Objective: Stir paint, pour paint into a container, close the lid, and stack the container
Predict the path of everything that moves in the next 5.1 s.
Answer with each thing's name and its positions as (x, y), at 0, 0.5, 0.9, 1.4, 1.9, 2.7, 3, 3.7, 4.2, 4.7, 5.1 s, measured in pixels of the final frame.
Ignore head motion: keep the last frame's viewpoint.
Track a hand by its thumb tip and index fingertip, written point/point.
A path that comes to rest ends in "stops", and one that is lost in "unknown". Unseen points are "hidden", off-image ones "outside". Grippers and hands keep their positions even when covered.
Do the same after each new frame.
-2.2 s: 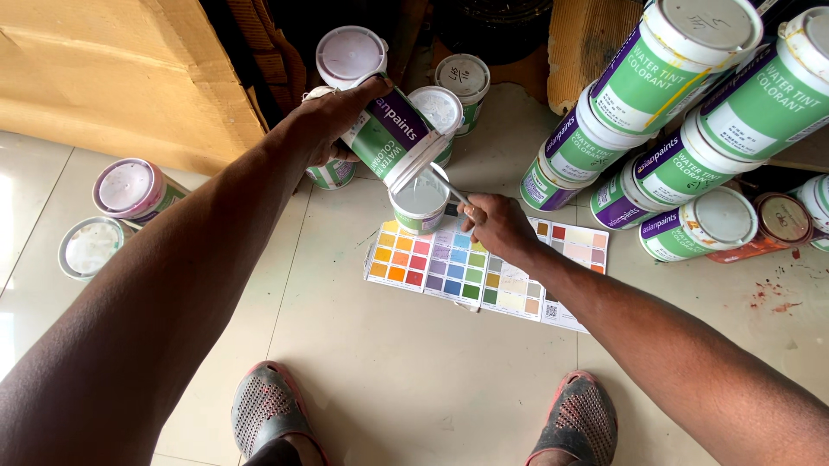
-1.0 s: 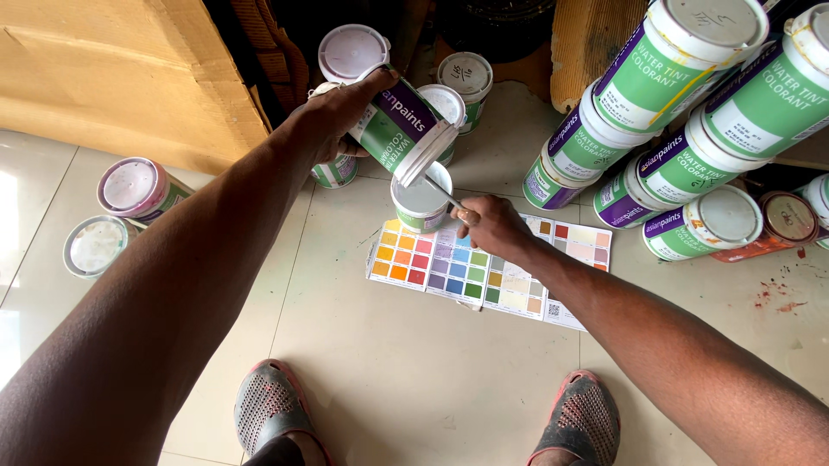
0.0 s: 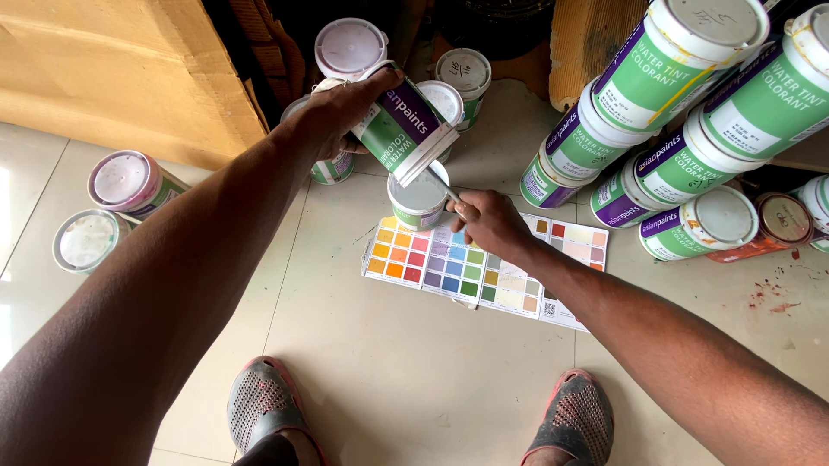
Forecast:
right hand: (461, 202)/(451, 218) (455, 208)/(449, 223) (465, 192)/(456, 206) (464, 206)/(478, 220) (441, 202)/(445, 223) (464, 200)/(464, 217) (458, 198)/(470, 210) (454, 211)/(451, 220) (461, 212)/(468, 221) (458, 189)/(464, 209) (462, 206)/(460, 217)

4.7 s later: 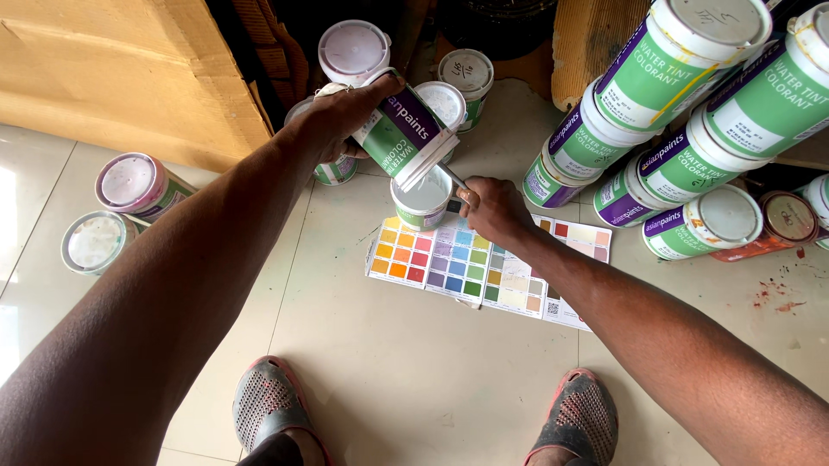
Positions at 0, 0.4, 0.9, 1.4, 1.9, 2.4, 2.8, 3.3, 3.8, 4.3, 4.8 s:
green and purple paint tub: (404, 133) (409, 119) (404, 120) (388, 112) (397, 121) (408, 131) (399, 132) (388, 129) (394, 132) (393, 126) (381, 122)
thin metal stirring tool: (455, 180) (449, 188) (443, 190) (443, 187) (446, 188) (441, 185) (435, 195) (454, 181) (457, 175) (445, 193) (447, 188)
left hand: (401, 82)/(393, 104) (406, 69)/(401, 95) (402, 72)/(388, 92) (383, 62)/(373, 83) (390, 69)/(388, 96) (406, 78)/(400, 106) (396, 77)/(390, 107) (383, 77)/(377, 104) (391, 81)/(385, 106) (387, 75)/(382, 102) (376, 75)/(370, 100)
right hand: (460, 189)/(467, 210) (465, 206)/(462, 217) (463, 207)/(453, 220) (478, 213)/(466, 226) (465, 208)/(457, 224) (450, 195)/(449, 213) (449, 215)/(453, 230) (472, 195)/(463, 211) (470, 194)/(468, 206) (464, 209)/(458, 223) (482, 211)/(471, 225)

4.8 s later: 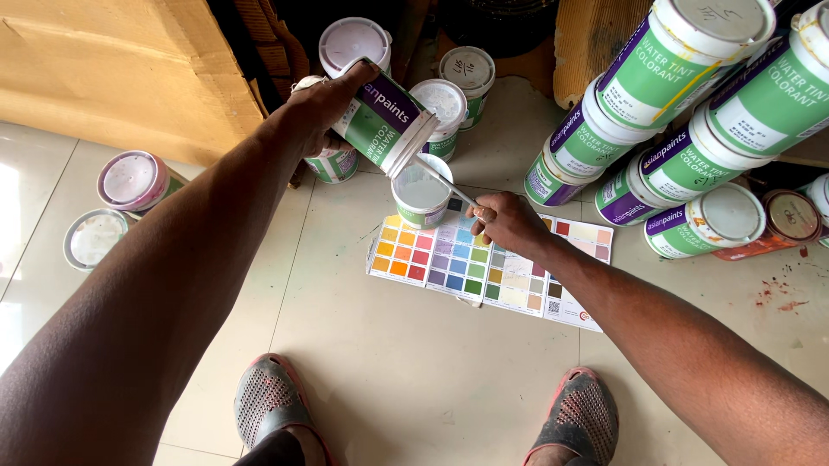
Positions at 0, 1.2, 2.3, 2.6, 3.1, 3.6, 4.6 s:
green and purple paint tub: (382, 119) (403, 128) (391, 124) (387, 122) (393, 134) (404, 131) (380, 120)
left hand: (376, 72)/(371, 97) (398, 76)/(393, 104) (384, 74)/(379, 101) (381, 73)/(375, 99) (387, 79)/(385, 109) (402, 81)/(391, 105) (371, 71)/(366, 97)
right hand: (483, 209)/(472, 222) (462, 192)/(457, 211) (460, 208)/(473, 225) (471, 207)/(463, 221) (479, 195)/(466, 207) (470, 202)/(462, 216) (479, 207)/(472, 222)

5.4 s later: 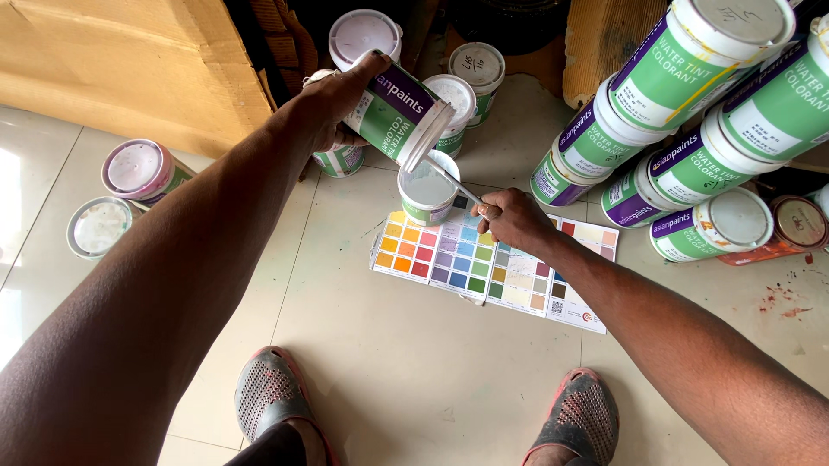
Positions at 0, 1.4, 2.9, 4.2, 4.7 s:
green and purple paint tub: (396, 115) (388, 117) (365, 121) (394, 114) (397, 107)
thin metal stirring tool: (457, 185) (456, 174) (420, 142) (445, 128) (424, 162)
left hand: (387, 63)/(386, 90) (380, 66)/(377, 95) (343, 55)/(341, 106) (368, 49)/(366, 101) (373, 49)/(368, 96)
right hand: (482, 205)/(475, 219) (486, 197)/(472, 209) (437, 155)/(431, 146) (468, 142)/(458, 142) (445, 173)/(430, 162)

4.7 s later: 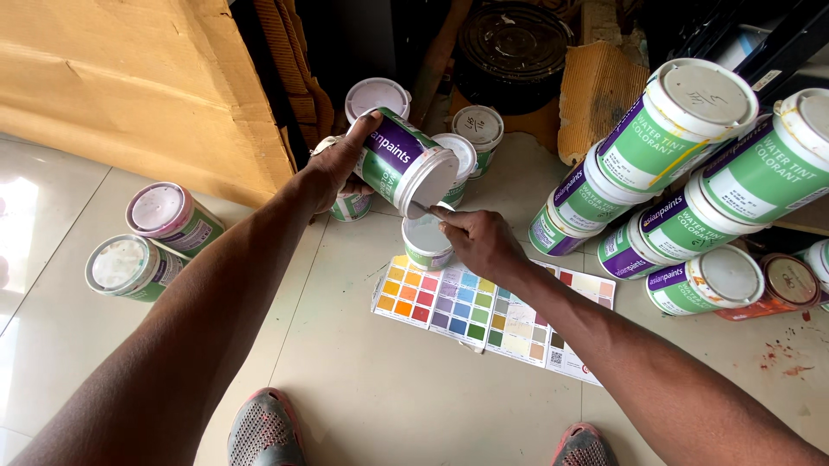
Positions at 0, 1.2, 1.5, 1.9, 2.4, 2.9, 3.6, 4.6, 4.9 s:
green and purple paint tub: (405, 163) (404, 167) (413, 174) (400, 167) (399, 175) (404, 173) (399, 170) (408, 180) (418, 170)
thin metal stirring tool: (429, 212) (462, 223) (456, 209) (446, 226) (468, 202) (463, 220) (442, 231) (473, 208) (464, 224)
left hand: (386, 114)/(379, 151) (389, 119)/(384, 157) (399, 126)/(394, 165) (386, 118)/(380, 157) (388, 127)/(380, 165) (393, 125)/(382, 162) (387, 125)/(380, 159) (400, 134)/(388, 168) (402, 127)/(393, 159)
right hand: (448, 223)/(434, 212) (491, 241)/(477, 224) (479, 227)/(464, 212) (470, 239)/(459, 228) (485, 210)/(476, 200) (485, 233)/(476, 226) (473, 248)/(459, 240) (492, 221)/(482, 213) (484, 241)/(474, 234)

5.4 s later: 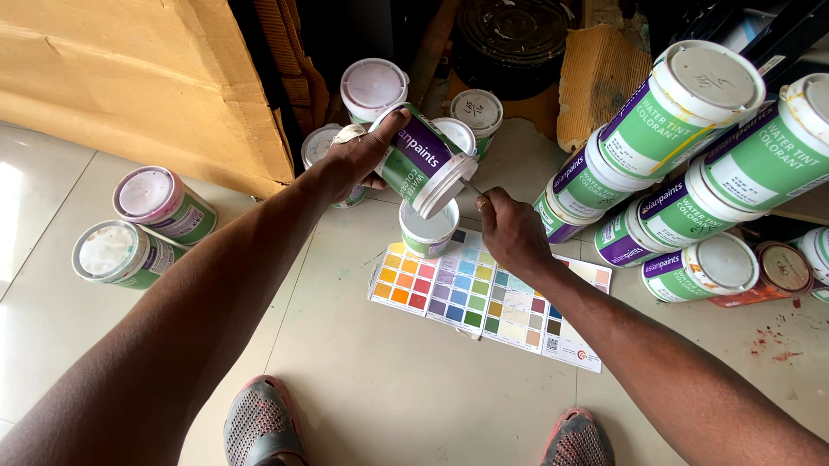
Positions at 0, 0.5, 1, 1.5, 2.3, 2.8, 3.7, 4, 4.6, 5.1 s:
green and purple paint tub: (424, 160) (428, 164) (432, 163) (423, 161) (430, 165) (422, 160) (405, 152) (426, 158) (423, 150) (416, 147)
thin metal stirring tool: (473, 189) (455, 206) (453, 211) (446, 218) (467, 215) (455, 224) (460, 209) (467, 206) (456, 215) (461, 211)
left hand: (416, 110)/(404, 147) (423, 115)/(410, 146) (428, 115)/(415, 145) (415, 114)/(405, 145) (426, 118)/(413, 147) (413, 114)/(404, 144) (396, 105)/(384, 133) (421, 110)/(409, 139) (412, 105)/(404, 134) (409, 103)/(396, 125)
right hand: (483, 198)/(479, 205) (457, 205)/(454, 228) (459, 209)/(459, 231) (456, 223)/(451, 249) (479, 225)/(482, 242) (476, 236)/(473, 259) (486, 224)/(481, 248) (480, 213)/(477, 232) (473, 224)/(473, 247) (486, 219)/(483, 241)

